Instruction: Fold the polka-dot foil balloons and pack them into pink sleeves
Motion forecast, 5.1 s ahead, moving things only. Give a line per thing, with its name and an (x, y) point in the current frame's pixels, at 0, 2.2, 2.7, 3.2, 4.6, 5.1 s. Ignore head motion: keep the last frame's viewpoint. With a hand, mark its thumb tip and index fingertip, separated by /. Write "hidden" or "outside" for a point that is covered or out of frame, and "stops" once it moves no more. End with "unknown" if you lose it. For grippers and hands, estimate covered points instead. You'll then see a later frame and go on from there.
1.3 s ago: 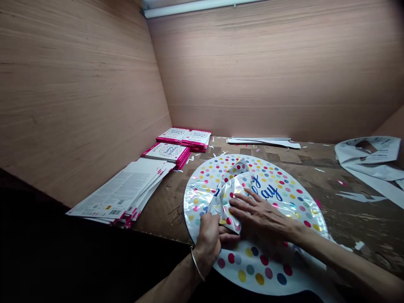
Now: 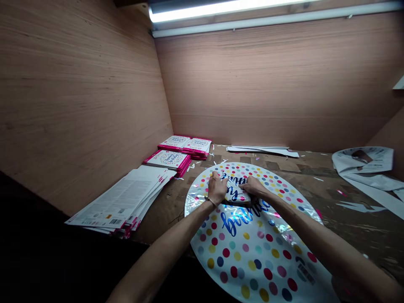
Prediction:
polka-dot foil balloon: (235, 190) hidden (333, 211) (301, 214) (289, 236) (292, 247)
pink and white printed sleeve: (117, 199) (248, 228) (233, 221) (227, 216) (233, 220) (233, 220)
left hand: (231, 183)/(224, 177) (231, 254)/(241, 239) (287, 236)/(275, 228) (283, 246)/(265, 232) (292, 273)/(272, 261) unknown

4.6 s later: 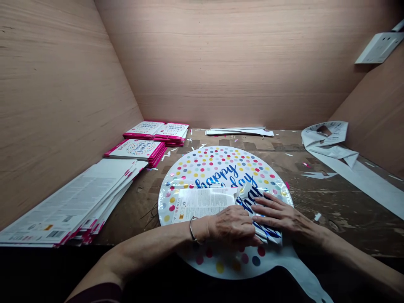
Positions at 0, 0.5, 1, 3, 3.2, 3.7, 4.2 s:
polka-dot foil balloon: (259, 212) (261, 221) hidden hidden hidden hidden hidden
pink and white printed sleeve: (205, 207) (205, 207) (206, 206) (211, 197) (212, 203) (215, 205) (213, 203)
right hand: (269, 228)/(253, 222) (268, 237)/(248, 235) unknown

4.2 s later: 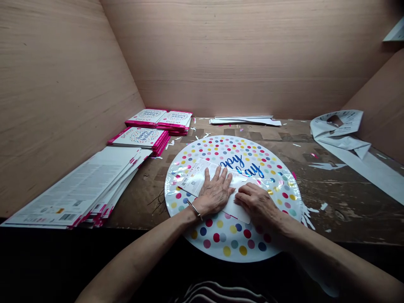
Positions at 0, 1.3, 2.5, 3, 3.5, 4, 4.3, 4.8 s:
pink and white printed sleeve: (218, 191) (214, 192) (218, 195) (217, 202) (215, 195) (215, 191) (217, 189) (217, 211)
left hand: (234, 188)/(232, 176) (231, 187)/(231, 176) (233, 191)/(234, 180) (218, 276)/(216, 234) (209, 226)/(206, 233) (213, 225)/(217, 227) (213, 211)/(209, 218) (213, 254)/(221, 239)
right hand: (237, 198)/(239, 203) (241, 196)/(243, 198) (281, 159)/(276, 159) (242, 247)/(235, 224) (241, 215)/(244, 222) (243, 223)/(232, 223) (235, 214)/(239, 220) (238, 242)/(225, 237)

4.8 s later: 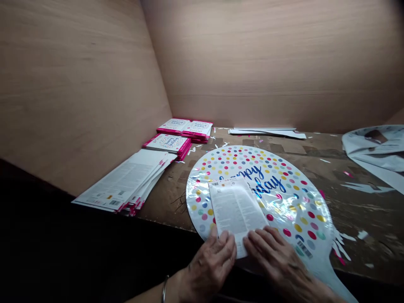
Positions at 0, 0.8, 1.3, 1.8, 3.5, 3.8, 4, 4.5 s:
pink and white printed sleeve: (237, 215) (248, 206) (239, 231) (242, 237) hidden (163, 140) (166, 140) (166, 140)
polka-dot foil balloon: (265, 204) (265, 204) (265, 204) (265, 204) (265, 204) (265, 204) (265, 204) (261, 189)
left hand: (231, 257)/(238, 244) (254, 171)/(265, 179) (245, 181)/(245, 181) (245, 188)/(245, 187) unknown
right hand: (256, 250)/(243, 242) (284, 175)/(261, 171) (264, 187)/(253, 187) (265, 192)/(251, 190) unknown

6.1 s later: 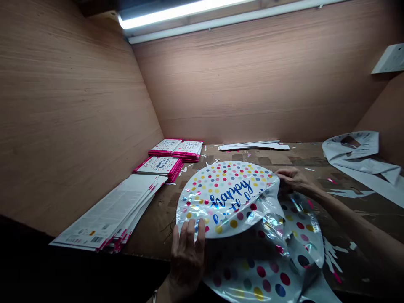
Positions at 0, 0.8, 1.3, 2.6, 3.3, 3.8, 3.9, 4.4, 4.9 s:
polka-dot foil balloon: (230, 200) (226, 192) (217, 132) (239, 236) (219, 231) (226, 216) (230, 223) (243, 235) (242, 227)
left hand: (199, 239)/(204, 222) (207, 227)/(208, 217) (175, 124)/(174, 125) (265, 291)/(267, 268) (231, 243)/(241, 241) (210, 247)/(203, 245) (216, 267)/(208, 259) (226, 283)/(232, 227) (226, 287)/(232, 226)
right hand: (273, 175)/(276, 182) (266, 181)/(254, 176) (262, 113)/(268, 116) (225, 207)/(227, 215) (196, 198)/(198, 198) (269, 275)/(250, 267) (269, 287)/(251, 278) (266, 180)/(258, 169) (243, 179)/(243, 182)

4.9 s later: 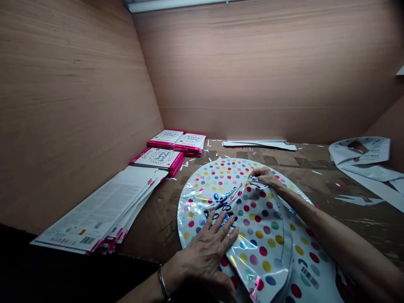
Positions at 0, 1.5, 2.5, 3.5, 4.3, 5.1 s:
polka-dot foil balloon: (254, 234) (243, 218) (241, 199) (253, 247) (265, 239) (256, 193)
left hand: (236, 300)/(241, 231) (217, 215)/(215, 221) (236, 183)/(234, 185) outside/(268, 244) (260, 268)/(252, 225) (174, 202)/(165, 185)
right hand: (251, 180)/(251, 182) (274, 184)/(269, 170) (251, 190)/(256, 197) (263, 242)/(276, 249) (266, 228)/(260, 229) (262, 200)/(260, 191)

